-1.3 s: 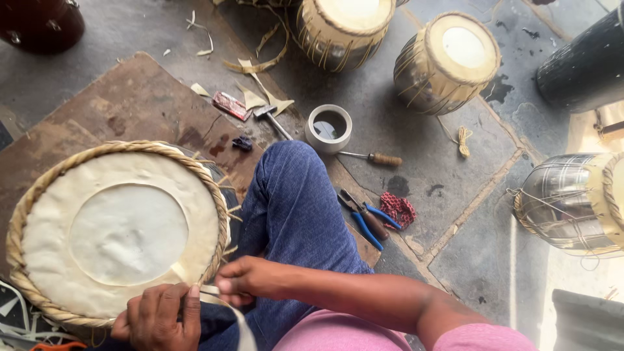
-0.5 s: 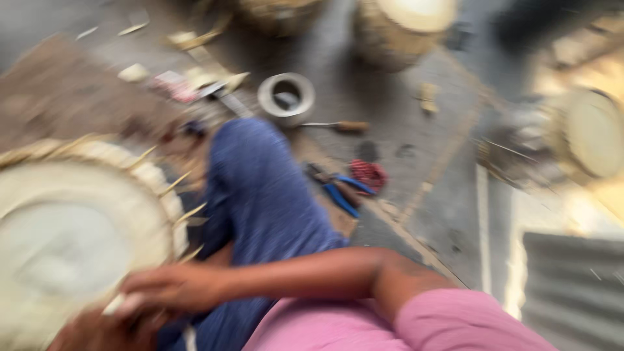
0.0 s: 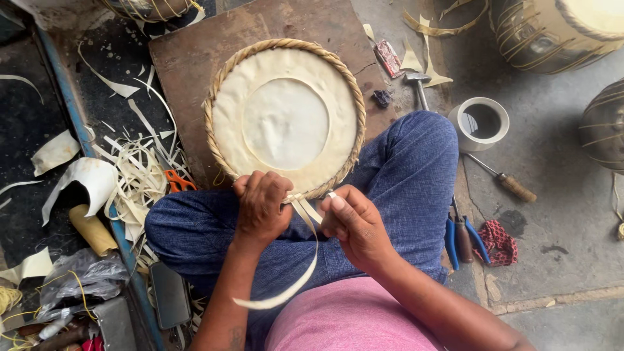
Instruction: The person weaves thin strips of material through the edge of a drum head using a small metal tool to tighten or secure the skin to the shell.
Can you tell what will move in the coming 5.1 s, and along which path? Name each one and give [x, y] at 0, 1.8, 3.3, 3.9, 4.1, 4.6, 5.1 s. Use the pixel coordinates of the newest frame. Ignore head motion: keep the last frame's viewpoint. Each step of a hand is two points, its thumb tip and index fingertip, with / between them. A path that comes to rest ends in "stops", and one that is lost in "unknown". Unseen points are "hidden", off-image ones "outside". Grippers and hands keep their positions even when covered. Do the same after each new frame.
metal tabla drum with cream skin and braided rim: [286, 122] hidden [272, 132] [273, 126] stops
awl with dark wooden handle: [462, 234] [420, 176] [340, 160] [341, 154] [342, 149] [335, 145] [332, 134]
thin cream rawhide strip: [314, 244] hidden [231, 23] [233, 16] [231, 8] [236, 9] [239, 2]
right hand: [337, 200]/[328, 208] [418, 198]/[417, 174] [348, 184]/[345, 148] [345, 179]/[343, 142] [348, 176]/[343, 138] [338, 158]/[336, 130] [335, 148]/[334, 118]

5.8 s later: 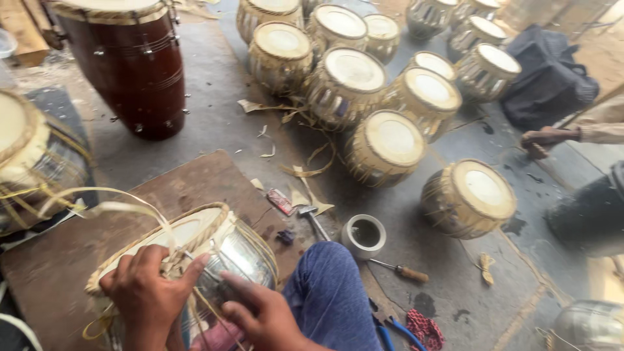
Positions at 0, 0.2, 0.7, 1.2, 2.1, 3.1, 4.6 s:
metal tabla drum with cream skin and braided rim: [185, 278] [193, 267] [194, 269] [176, 309] [183, 269] [160, 309] [154, 317]
awl with dark wooden handle: [224, 287] [218, 293] [232, 312] [226, 308] [242, 319] stops
thin cream rawhide strip: [132, 203] [145, 215] [135, 219] [141, 223] [160, 263] [144, 270] [143, 268]
left hand: [202, 259]/[164, 258] [201, 263]/[164, 260] [191, 279]/[182, 278] [179, 291]/[177, 276] [191, 289]/[192, 274] [187, 297]/[168, 286] [181, 288]/[169, 289]
right hand: [229, 307]/[222, 277] [230, 297]/[220, 279] [251, 322]/[230, 298] [231, 343]/[225, 303] [212, 283]/[205, 296] [187, 285]/[170, 277] [188, 284]/[170, 258]

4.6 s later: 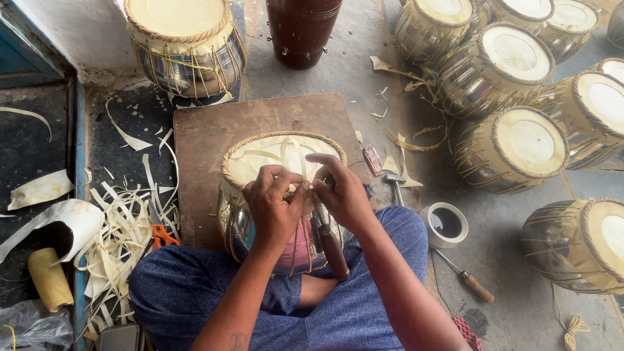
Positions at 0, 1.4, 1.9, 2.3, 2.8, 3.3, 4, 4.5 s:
metal tabla drum with cream skin and braided rim: [285, 195] [288, 182] [306, 192] [306, 195] [307, 199] [310, 195] [318, 172] [320, 186]
awl with dark wooden handle: [328, 241] [456, 302] [452, 309] [448, 318] [448, 318] [448, 318] [449, 301] [449, 294]
thin cream rawhide strip: [291, 156] [278, 173] [306, 192] [318, 212] [328, 205] [331, 183] [321, 187] [335, 192]
left hand: [310, 184]/[301, 181] [269, 175]/[264, 173] [302, 199]/[299, 171] [308, 206]/[311, 188] [317, 206]/[315, 193] [319, 162]/[309, 169] [326, 179]/[311, 174] [341, 176]/[330, 179]
right hand: [314, 185]/[310, 158] [445, 308]/[458, 292] [408, 242]/[411, 229] [323, 233]/[329, 231] [336, 242]/[340, 237] [347, 212]/[341, 219] [436, 277]/[436, 278] [448, 306]/[451, 303]

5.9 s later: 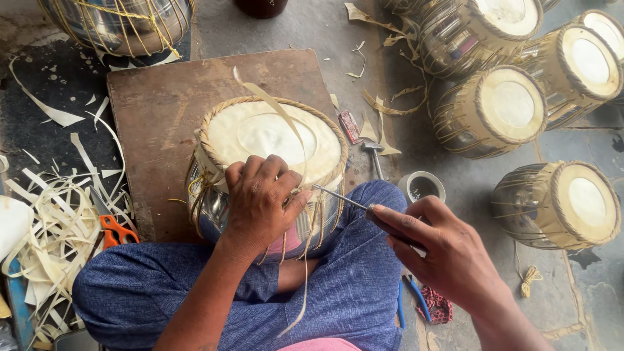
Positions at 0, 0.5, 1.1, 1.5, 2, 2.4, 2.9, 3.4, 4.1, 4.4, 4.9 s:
metal tabla drum with cream skin and braided rim: [268, 171] [270, 168] [268, 169] [262, 169] [259, 176] [255, 170] [267, 138] [282, 138] [254, 183] stops
awl with dark wooden handle: [375, 214] [378, 210] [360, 195] [357, 198] [351, 215] [354, 205] [379, 200] [353, 231] [318, 274] stops
thin cream rawhide strip: [305, 185] [307, 185] [309, 196] [310, 194] [308, 190] [323, 210] [298, 127] [312, 131] [309, 202] [294, 206] [283, 166]
left hand: [309, 197]/[297, 183] [310, 197]/[300, 184] [304, 195]/[308, 180] [304, 190]/[308, 175] [300, 187]/[301, 167] [292, 178]/[294, 159] [293, 166]/[298, 143] [302, 184]/[311, 159] [289, 202]/[300, 186] [290, 204]/[298, 187] [272, 180]/[256, 177]
right hand: [391, 243]/[377, 208] [394, 240]/[374, 209] [383, 219]/[352, 191] [381, 227]/[355, 192] [358, 235]/[348, 196] [347, 227]/[340, 190] [340, 223]/[334, 182] unknown

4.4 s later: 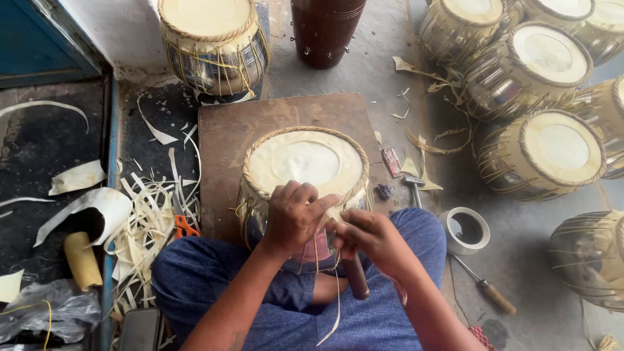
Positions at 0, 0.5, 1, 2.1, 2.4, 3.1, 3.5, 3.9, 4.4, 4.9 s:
metal tabla drum with cream skin and braided rim: [305, 190] [299, 186] [298, 187] [304, 185] [301, 185] [298, 188] [289, 177] [284, 185] [275, 185] [293, 190]
awl with dark wooden handle: [352, 265] [352, 265] [352, 265] [341, 254] [344, 262] [344, 267] [349, 284] [470, 306] [437, 311] [454, 344]
thin cream rawhide strip: [333, 214] [329, 180] [309, 198] [313, 198] [313, 192] [318, 191] [337, 239] [357, 248] [358, 248] [343, 252]
left hand: [330, 213]/[338, 197] [317, 190]/[305, 185] [327, 203]/[325, 196] [321, 198]/[313, 203] [323, 200]/[314, 205] [323, 206]/[319, 199] [310, 186]/[313, 180] [333, 218]/[331, 213] [323, 229]/[321, 223] [330, 234]/[333, 217]
right hand: [343, 229]/[337, 237] [356, 208]/[357, 204] [328, 205]/[326, 185] [335, 260]/[333, 247] [342, 207]/[340, 191] [334, 231]/[350, 226] [351, 288]/[362, 261] [455, 299]/[482, 285] [446, 299]/[452, 288] [338, 248]/[339, 245]

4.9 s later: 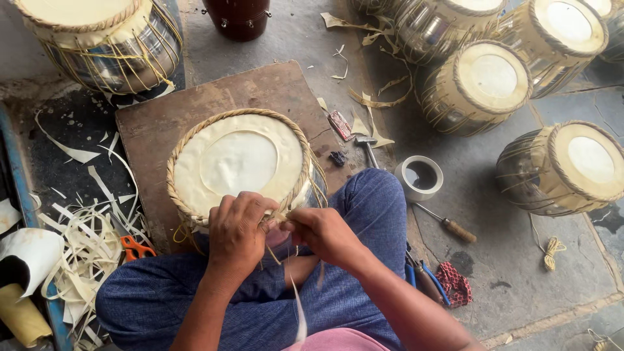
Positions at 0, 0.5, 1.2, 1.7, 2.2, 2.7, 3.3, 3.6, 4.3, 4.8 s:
metal tabla drum with cream skin and braided rim: [246, 177] [230, 178] [251, 168] [268, 177] [232, 174] [214, 202] [269, 181] [301, 161] [252, 192] [277, 187]
awl with dark wooden handle: [423, 279] [423, 279] [423, 279] [423, 279] [423, 279] [412, 288] [463, 176] [455, 177] [438, 180] [463, 148]
thin cream rawhide strip: [288, 239] [288, 227] [286, 232] [285, 236] [293, 231] [293, 253] [294, 280] stops
left hand: [277, 221]/[275, 203] [271, 219]/[268, 214] [271, 182]/[270, 173] [278, 186]/[275, 170] [267, 204]/[253, 197] [267, 228]/[255, 224] [198, 244]/[165, 209] outside [276, 218]/[263, 201] [272, 212]/[265, 208]
right hand: [291, 231]/[291, 228] [301, 246]/[300, 237] [286, 189]/[276, 193] [305, 202]/[303, 220] [339, 258]/[336, 259] [416, 298]/[426, 286] [463, 186]/[477, 178] [411, 157]/[425, 150] [440, 187]/[450, 171] [499, 123]/[480, 115]

